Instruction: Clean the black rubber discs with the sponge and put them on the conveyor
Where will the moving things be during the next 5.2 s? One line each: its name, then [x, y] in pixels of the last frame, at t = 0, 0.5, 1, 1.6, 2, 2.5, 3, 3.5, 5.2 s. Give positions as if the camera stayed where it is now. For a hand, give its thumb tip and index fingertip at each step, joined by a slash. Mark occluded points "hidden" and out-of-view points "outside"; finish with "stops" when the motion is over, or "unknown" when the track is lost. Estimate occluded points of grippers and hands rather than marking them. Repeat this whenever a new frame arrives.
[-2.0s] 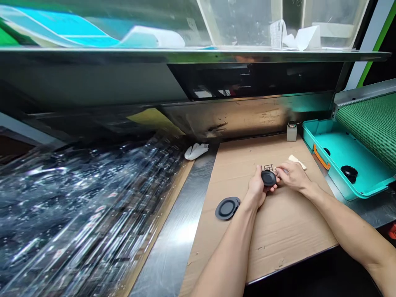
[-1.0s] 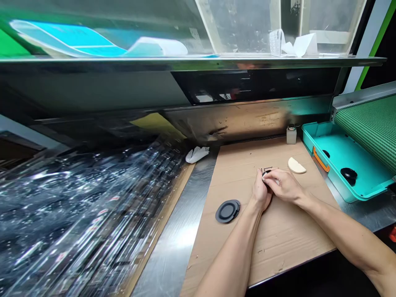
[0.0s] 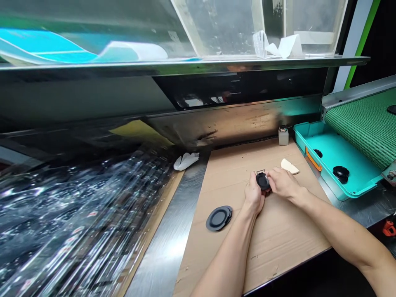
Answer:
black rubber disc: [262, 181] [262, 179] [248, 178] [255, 177] [255, 177] [256, 174] [253, 170] [260, 176] [239, 165]
cream half-round sponge: [289, 167] [289, 167] [276, 169] [257, 173] [279, 163] [287, 160] stops
small twisted white cloth: [267, 177] [267, 175] [286, 190] stops
left hand: [254, 170]/[266, 174] [253, 170]/[265, 172] [240, 175]/[253, 169] [250, 170]/[260, 167] [246, 172]/[258, 168] [246, 171]/[259, 166] [257, 169]/[258, 164] [273, 179]/[257, 166] [254, 161]/[243, 155]
right hand: [268, 179]/[265, 180] [268, 182]/[264, 183] [276, 170]/[280, 171] [261, 184]/[257, 181] [280, 168]/[279, 168] [286, 164]/[285, 160] [286, 164]/[285, 159] [286, 164]/[285, 159] [282, 167]/[282, 164]

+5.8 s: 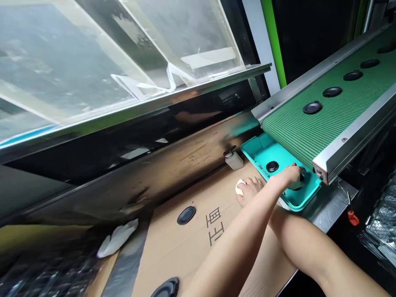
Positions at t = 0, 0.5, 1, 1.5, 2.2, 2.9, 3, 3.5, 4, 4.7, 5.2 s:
black rubber disc: [301, 173] [215, 219] [207, 218] [209, 220] [205, 219] [208, 216] [212, 218] [212, 218] [212, 216] [211, 217] [207, 215]
cream half-round sponge: [240, 187] [241, 187] [194, 231] [219, 198] [233, 195] stops
small twisted white cloth: [241, 223] [241, 223] [241, 223] [241, 223] [209, 218] [208, 221] [216, 208] [231, 220] [226, 217] [221, 214] [209, 222]
left hand: [312, 178]/[310, 170] [202, 211]/[223, 203] [193, 219]/[205, 210] [194, 220]/[203, 212] [192, 217]/[201, 210] [201, 215]/[208, 210] [203, 214]/[209, 210] [201, 214]/[209, 207] [201, 214]/[210, 206] [201, 214]/[209, 211] [202, 215]/[209, 213]

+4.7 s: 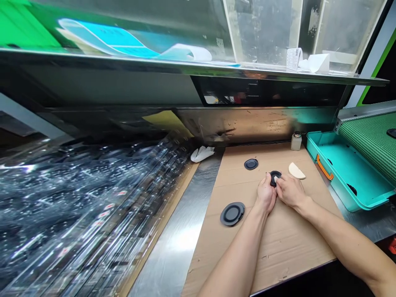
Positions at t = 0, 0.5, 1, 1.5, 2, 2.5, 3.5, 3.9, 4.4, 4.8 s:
black rubber disc: [275, 177] [272, 174] [269, 177] [268, 178] [272, 179] [263, 175] [274, 183] [279, 187] [277, 187] [263, 180]
cream half-round sponge: [296, 171] [296, 171] [296, 171] [290, 170] [288, 167] [289, 168] [292, 171] stops
small twisted white cloth: [277, 180] [270, 180] [278, 192] [289, 196] [289, 196] [289, 196] [283, 177] [281, 179] [282, 179] [286, 179]
left hand: [270, 171]/[276, 172] [270, 172]/[276, 174] [260, 173]/[271, 170] [260, 171]/[269, 168] [263, 171]/[273, 169] [252, 168]/[270, 168] unknown
right hand: [277, 180]/[277, 181] [273, 183]/[271, 183] [277, 186]/[280, 191] [291, 173]/[289, 165] [287, 167]/[287, 164] [285, 175]/[285, 176] [281, 177]/[278, 178] [281, 179]/[279, 181] [280, 179]/[278, 180] [282, 177]/[283, 183]

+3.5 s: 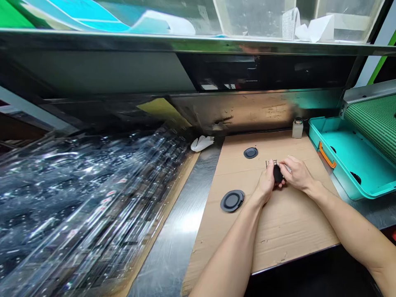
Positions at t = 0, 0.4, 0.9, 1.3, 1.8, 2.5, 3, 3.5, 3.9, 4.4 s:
black rubber disc: [274, 172] [279, 175] [277, 175] [263, 168] [265, 165] [269, 170] [279, 170] [275, 176] [272, 180] [232, 199]
small twisted white cloth: [283, 166] [281, 167] [282, 167] [286, 168] [297, 181] stops
right hand: [281, 165]/[279, 167] [281, 167]/[279, 169] [280, 168]/[279, 169] [282, 166]/[284, 171] [288, 163]/[287, 158] [284, 166]/[283, 162] [292, 162]/[291, 157] stops

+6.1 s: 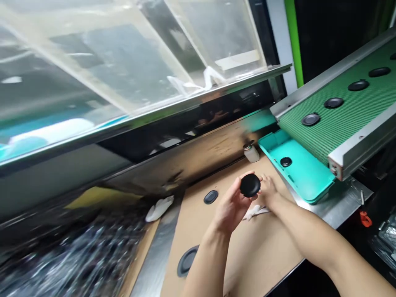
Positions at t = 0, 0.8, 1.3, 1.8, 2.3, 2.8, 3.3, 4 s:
black rubber disc: [250, 185] [227, 205] [228, 202] [230, 203] [232, 203] [233, 204] [228, 202] [229, 205]
cream half-round sponge: hidden [186, 213] [197, 222] [200, 219] [202, 207] [203, 209] [213, 206] [185, 221]
small twisted white cloth: [255, 212] [255, 212] [255, 212] [255, 212] [255, 212] [255, 212] [255, 212] [240, 204]
left hand: [243, 178]/[254, 173] [218, 201]/[227, 195] [219, 199]/[227, 195] [220, 198]/[230, 192] [222, 198]/[231, 193] [222, 199]/[227, 196] [214, 202]/[221, 194] [218, 201]/[229, 196]

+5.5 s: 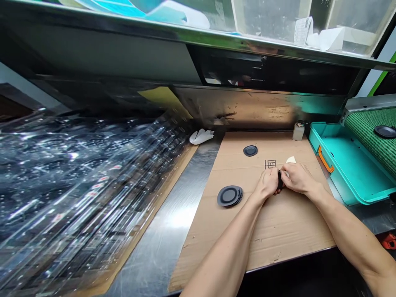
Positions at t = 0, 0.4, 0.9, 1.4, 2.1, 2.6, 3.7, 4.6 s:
black rubber disc: [280, 180] [281, 178] [266, 166] [268, 165] [268, 166] [268, 166] [267, 165] [272, 162]
cream half-round sponge: [291, 161] [291, 161] [291, 161] [291, 163] [276, 161] [298, 160] [297, 161] [293, 161]
small twisted white cloth: [280, 172] [283, 170] [301, 182] [296, 191] stops
left hand: [280, 168]/[282, 180] [279, 168]/[282, 181] [264, 163]/[275, 161] [262, 159]/[274, 159] [265, 159]/[273, 157] [260, 159]/[270, 157] [260, 161]/[267, 155] [281, 161]/[266, 151]
right hand: [283, 172]/[283, 173] [283, 172]/[283, 173] [290, 168]/[289, 172] [289, 166]/[289, 159] [276, 172]/[273, 167] [293, 166]/[293, 154] [297, 159]/[294, 160] [295, 160]/[293, 159]

